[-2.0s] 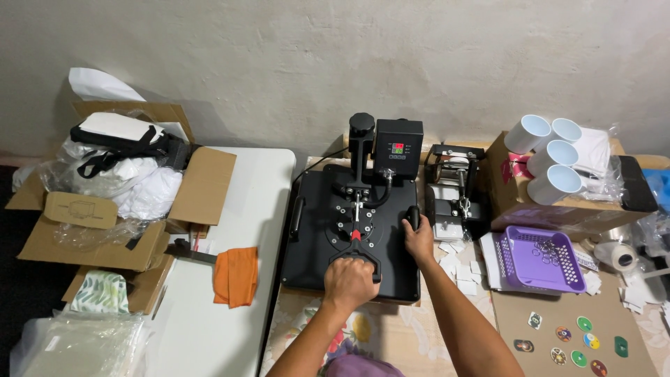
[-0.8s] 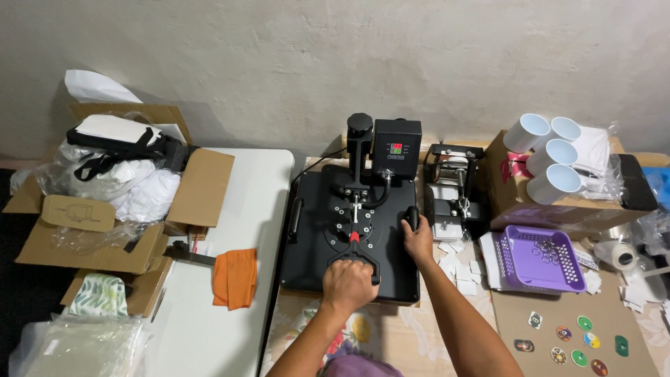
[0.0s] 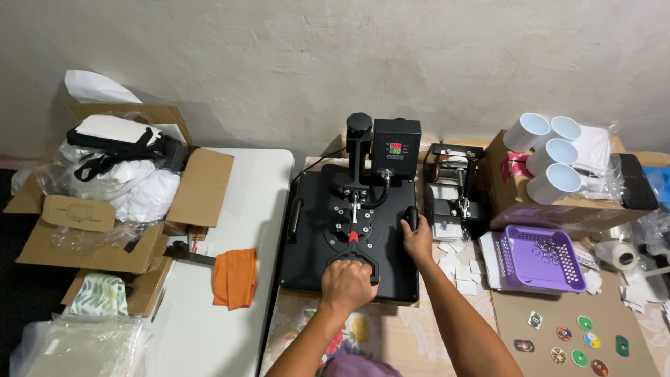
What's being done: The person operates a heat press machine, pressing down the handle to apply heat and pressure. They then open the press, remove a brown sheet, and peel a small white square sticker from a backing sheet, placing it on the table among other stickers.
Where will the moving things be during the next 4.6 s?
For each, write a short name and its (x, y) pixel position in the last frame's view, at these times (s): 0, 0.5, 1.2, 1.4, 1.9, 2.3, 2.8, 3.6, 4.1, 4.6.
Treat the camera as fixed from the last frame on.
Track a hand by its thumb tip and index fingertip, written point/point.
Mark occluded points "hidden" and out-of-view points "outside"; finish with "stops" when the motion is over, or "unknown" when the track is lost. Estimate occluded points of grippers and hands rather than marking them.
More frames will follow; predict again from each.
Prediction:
black heat press swing top with lever: (353, 226) (353, 227) (353, 226) (354, 227) (353, 226) (356, 222) (359, 219) (357, 222) (343, 224) (308, 200)
left hand: (379, 275)/(363, 279) (376, 275)/(363, 277) (373, 274)/(361, 277) (372, 274)/(361, 277) (371, 279)/(362, 278) (374, 263)/(376, 259) (383, 213)/(381, 202) (384, 125)/(374, 114) (386, 235)/(379, 211) (313, 253)/(313, 236)
right hand: (403, 219)/(414, 215) (403, 219)/(414, 215) (402, 219)/(412, 214) (402, 219)/(412, 214) (403, 219)/(411, 216) (407, 218)/(420, 206) (407, 217)/(420, 203) (406, 216)/(420, 203) (395, 225)/(405, 219) (319, 247)/(325, 240)

